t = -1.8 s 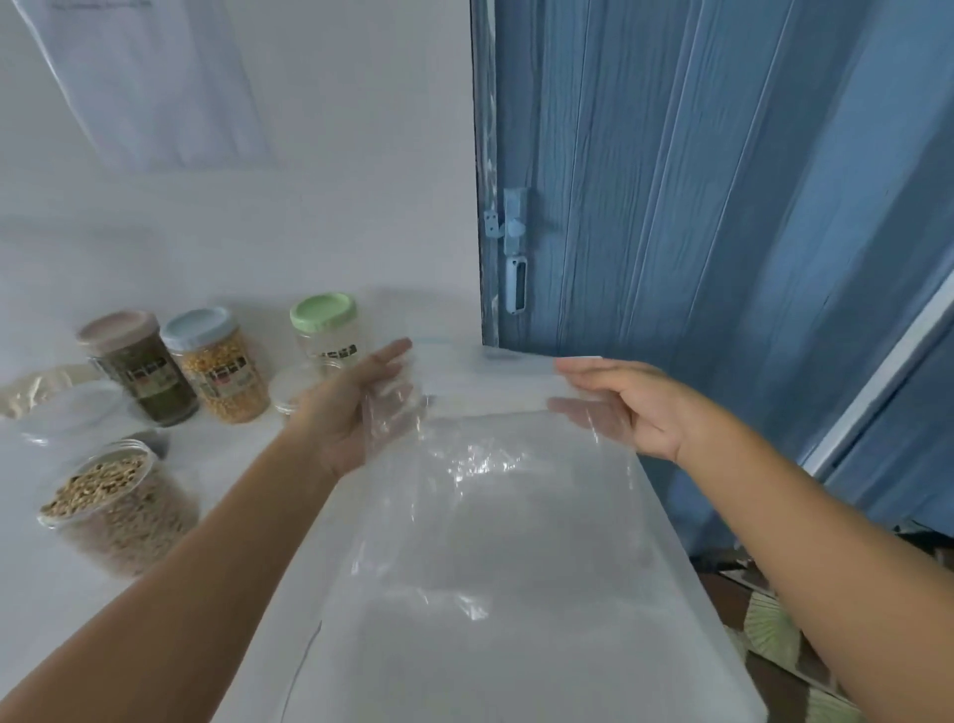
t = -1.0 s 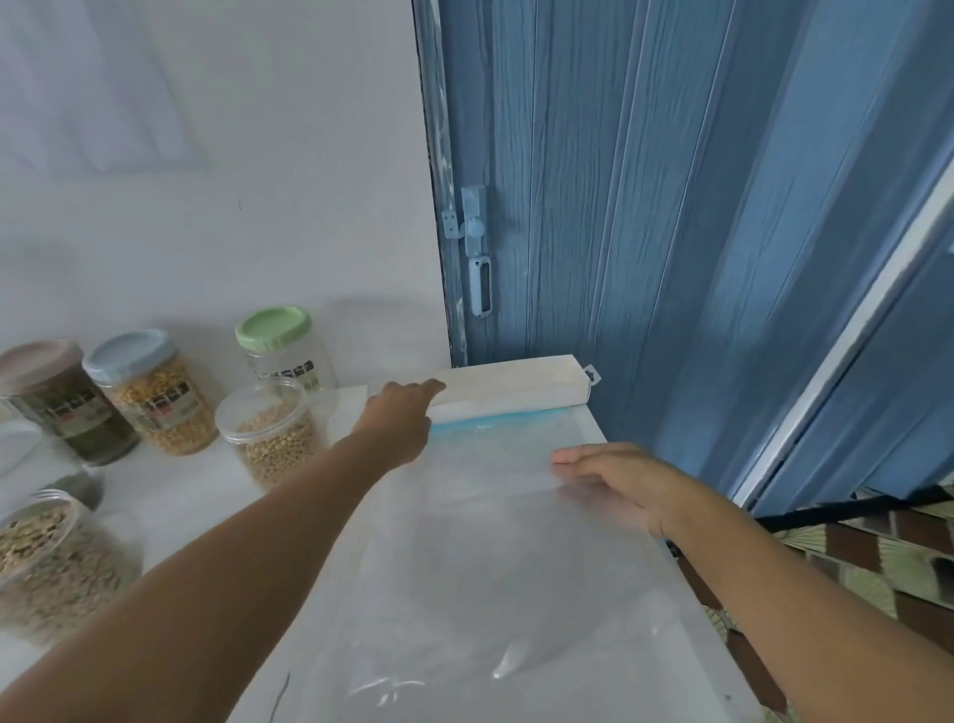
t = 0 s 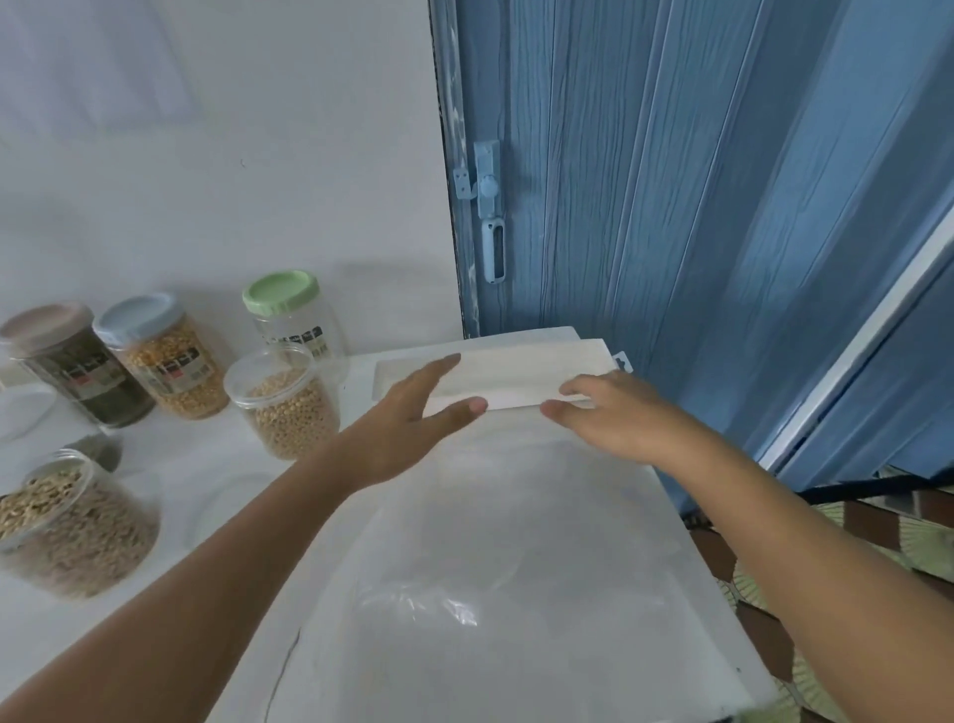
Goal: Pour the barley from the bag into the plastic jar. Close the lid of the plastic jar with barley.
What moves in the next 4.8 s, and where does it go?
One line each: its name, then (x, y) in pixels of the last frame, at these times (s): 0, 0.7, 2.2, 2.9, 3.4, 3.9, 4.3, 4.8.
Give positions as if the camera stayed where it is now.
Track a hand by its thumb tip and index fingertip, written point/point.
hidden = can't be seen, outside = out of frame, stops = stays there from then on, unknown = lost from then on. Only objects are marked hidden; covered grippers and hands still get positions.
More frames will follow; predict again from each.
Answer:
clear plastic jar of barley: (75, 529) (75, 529) (49, 537) (91, 519) (106, 508) (136, 489) (141, 480) (150, 469)
clear round lid: (238, 514) (238, 514) (223, 520) (68, 455) (50, 468) (72, 450) (92, 442) (100, 437)
left hand: (481, 403)/(463, 354) (513, 649)/(498, 521) (80, 520)/outside (82, 534)/(59, 460) (92, 531)/(69, 457) (118, 515)/(103, 440) (123, 503)/(109, 429) (130, 497)/(128, 419)
right hand: (540, 396)/(554, 390) (498, 574)/(515, 489) (183, 578)/(278, 476) outside/(100, 402) outside/(49, 430) (1, 505)/(87, 411) (7, 457)/(169, 413) (50, 433)/(171, 406)

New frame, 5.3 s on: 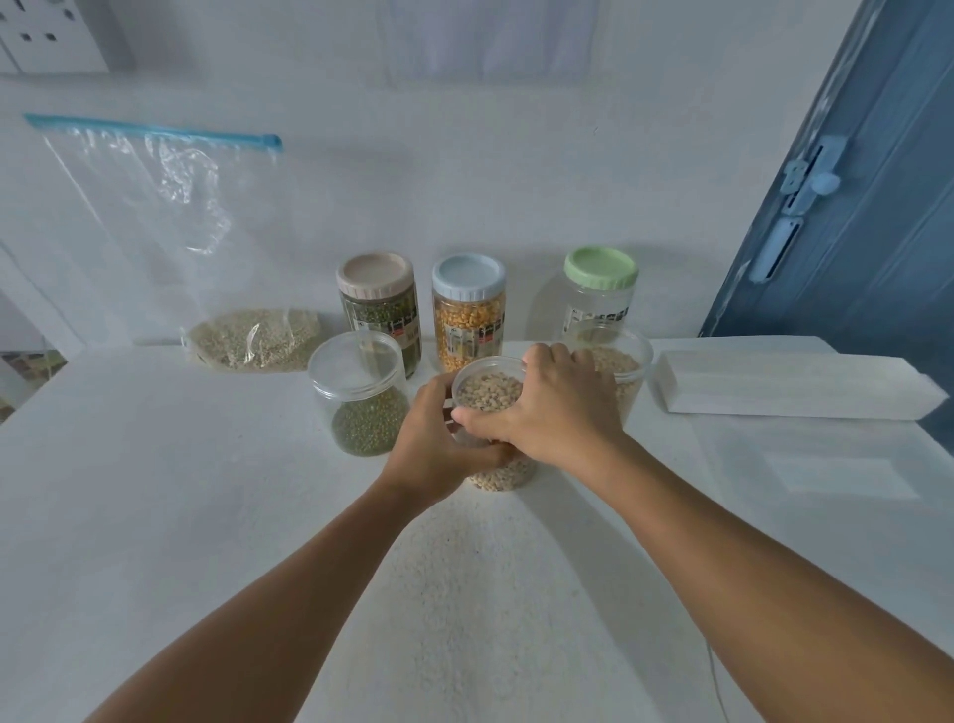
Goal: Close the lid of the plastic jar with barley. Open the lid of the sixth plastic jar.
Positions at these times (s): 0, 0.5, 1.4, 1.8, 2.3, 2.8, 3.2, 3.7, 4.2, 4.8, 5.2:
clear plastic jar of barley: (496, 429) (467, 399) (461, 392) stops
clear round lid: (493, 389) (467, 365) stops
clear plastic jar of soybeans: (614, 373) (587, 388) (572, 392) (575, 391) (576, 393) (565, 394) stops
empty clear labelled jar: (596, 309) (596, 309) (595, 311) (594, 313) (640, 361) (652, 426) (535, 462) (421, 466) (432, 472) (436, 482) (435, 482)
green screw lid: (601, 267) (601, 267) (601, 266) (602, 267) (653, 309) (668, 367) (536, 403) (402, 406) (413, 415) (419, 421) (420, 418)
left hand: (515, 454)/(475, 380) (506, 416)/(434, 360) (590, 400)/(587, 335) (586, 400)/(584, 334) (587, 401)/(585, 336) (584, 419)/(585, 325) (579, 500)/(519, 389) (439, 493)/(390, 400) (410, 502)/(412, 398) (425, 501)/(414, 402) (425, 504)/(416, 404)
right hand: (454, 408)/(529, 360) (560, 366)/(594, 339) (625, 320)/(632, 276) (603, 297)/(603, 266) (650, 345)/(651, 306) (673, 427)/(671, 366) (558, 467)/(540, 403) (373, 471)/(408, 360) (385, 467)/(400, 387) (396, 451)/(405, 349) (376, 444)/(417, 360)

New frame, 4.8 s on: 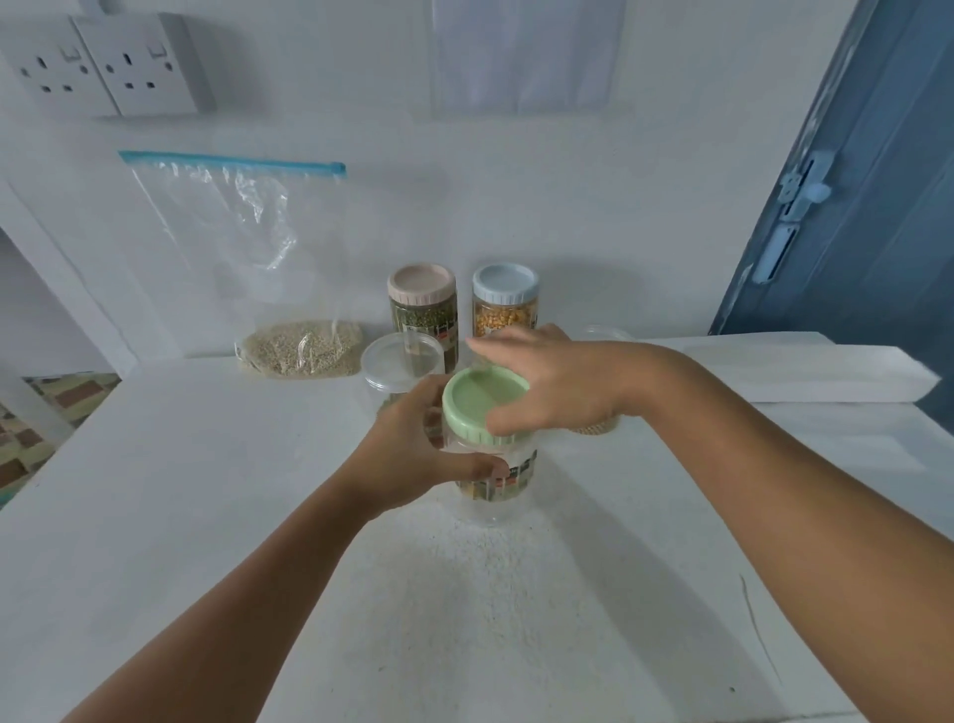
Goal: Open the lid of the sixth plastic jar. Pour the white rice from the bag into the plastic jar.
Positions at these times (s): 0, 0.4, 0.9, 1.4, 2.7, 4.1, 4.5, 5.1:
green screw lid: (487, 404) (488, 401) (487, 400) (492, 365) (603, 491) (592, 494) stops
zip bag of white rice: (265, 268) (265, 268) (265, 268) (265, 268) (265, 268) (265, 268) (265, 268) (228, 315)
left hand: (495, 474)/(476, 390) (496, 475)/(479, 392) (496, 474)/(483, 390) (495, 476)/(480, 388) (503, 485)/(488, 393) (226, 309)/(210, 290) (208, 246)/(211, 234) (133, 250)/(126, 233)
right hand: (479, 425)/(470, 343) (461, 419)/(478, 353) (463, 437)/(471, 376) (494, 409)/(463, 315) (593, 533)/(597, 441) (326, 304)/(339, 299) (311, 256)/(303, 247) (305, 259)/(292, 256)

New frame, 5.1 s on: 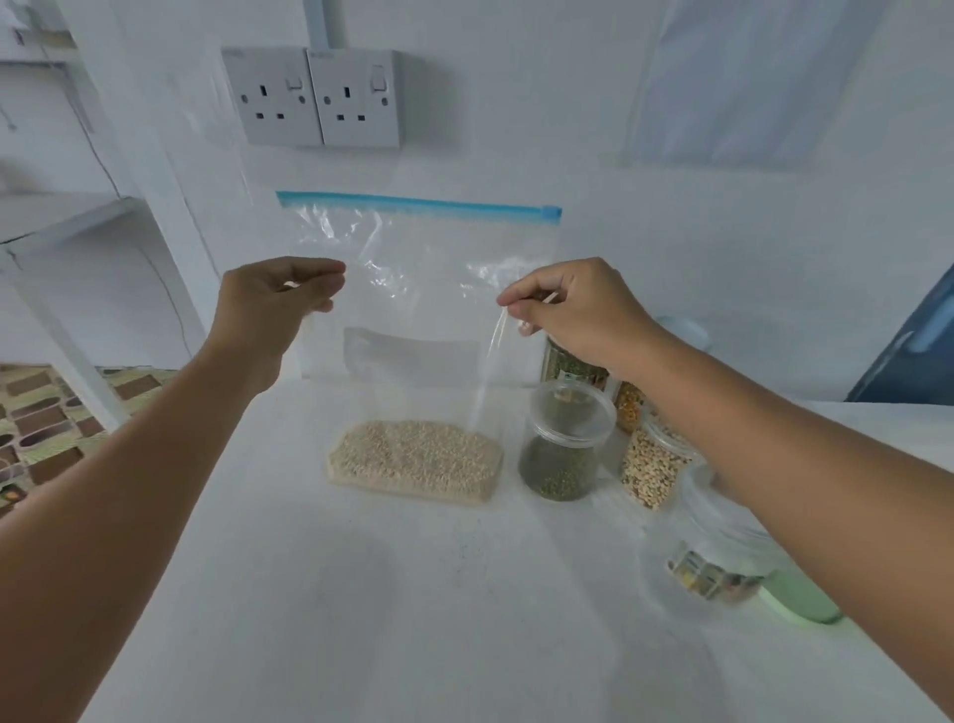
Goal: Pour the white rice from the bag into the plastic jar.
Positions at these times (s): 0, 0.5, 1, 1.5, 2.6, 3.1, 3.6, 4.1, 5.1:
zip bag of white rice: (417, 355) (501, 431) (500, 446) (514, 447) (520, 447) (519, 455) (526, 479) (502, 463) (557, 537)
left hand: (340, 283)/(338, 266) (406, 365)/(409, 348) (551, 299)/(544, 263) (713, 297)/(705, 293) (388, 275)/(391, 262) (444, 312)/(418, 256) (489, 307)/(511, 352) (371, 313)/(390, 316) (579, 453)/(608, 432)
right hand: (514, 306)/(502, 302) (629, 375)/(621, 374) (673, 321)/(662, 322) (694, 331)/(687, 329) (703, 342)/(704, 328) (582, 333)/(576, 339) (543, 386)/(574, 384) (563, 281)/(578, 312) (513, 374)/(487, 364)

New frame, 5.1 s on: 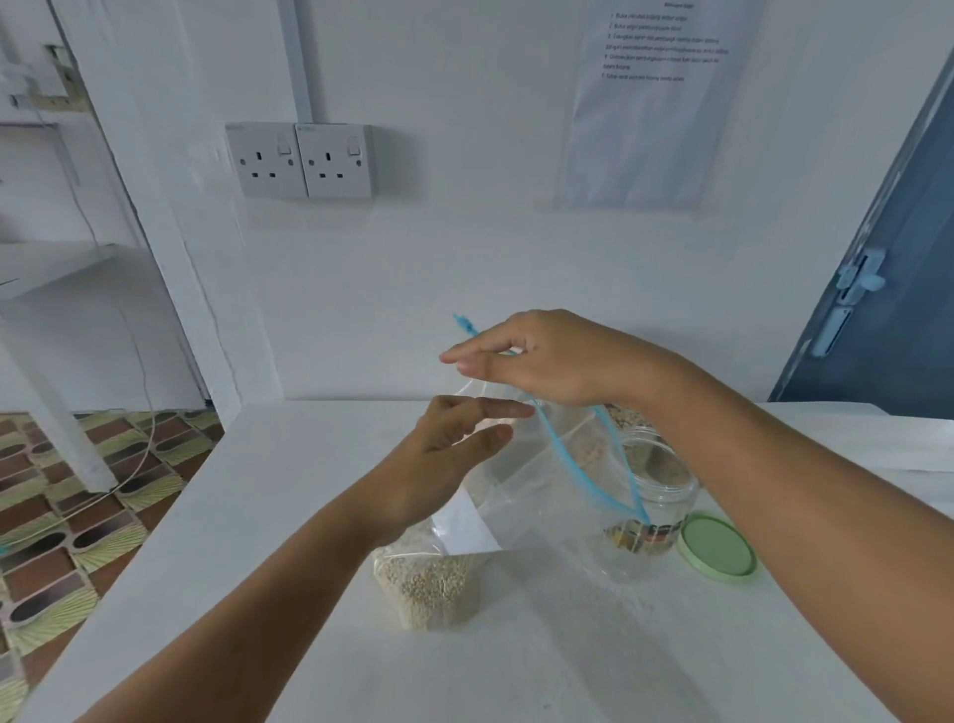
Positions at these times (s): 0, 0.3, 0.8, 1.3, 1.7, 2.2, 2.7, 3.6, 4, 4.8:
zip bag of white rice: (499, 492) (499, 489) (503, 482) (468, 458) (437, 441) (443, 461) (458, 468) stops
left hand: (510, 421)/(532, 405) (421, 441)/(436, 432) (432, 475)/(440, 474) (364, 452)/(372, 445) (331, 409)/(334, 396) (303, 394)/(305, 387) (361, 400)/(352, 394) (321, 381)/(324, 389) (344, 393)/(331, 389) (323, 383)/(320, 394)
right hand: (456, 361)/(439, 358) (519, 345)/(483, 358) (522, 348)/(498, 346) (523, 331)/(492, 323) (522, 358)/(504, 345) (542, 375)/(526, 362) (555, 382)/(533, 370) (569, 382)/(542, 369) stops

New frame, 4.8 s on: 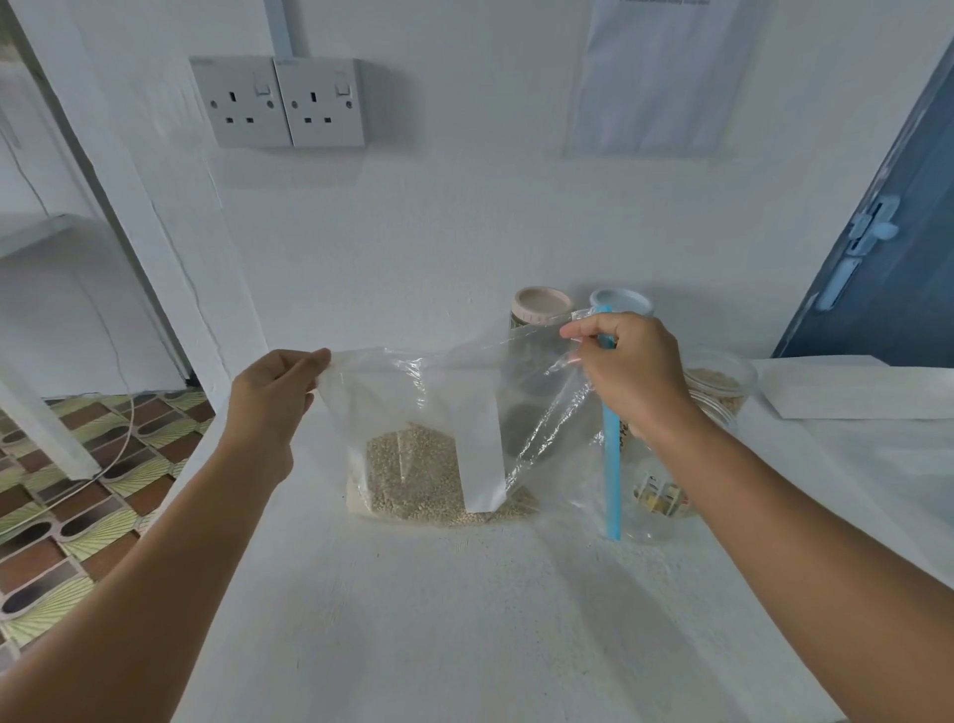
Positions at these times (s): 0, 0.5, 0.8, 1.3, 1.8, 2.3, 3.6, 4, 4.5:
zip bag of white rice: (477, 438) (477, 439) (478, 440) (477, 440) (441, 427) (433, 438) (424, 431) (421, 406) (431, 277)
left hand: (328, 354)/(325, 366) (331, 358)/(327, 370) (331, 358)/(334, 366) (371, 404)/(380, 396) (329, 380)/(332, 361) (330, 417)/(340, 396) (320, 419)/(329, 390) (306, 398)/(313, 369) (289, 242)/(289, 217)
right hand: (593, 342)/(563, 330) (589, 342)/(560, 331) (587, 342)/(560, 329) (581, 337)/(552, 330) (564, 336)/(535, 326) (528, 366)/(516, 346) (518, 382)/(509, 364) (516, 353)/(509, 334) (549, 213)/(542, 193)

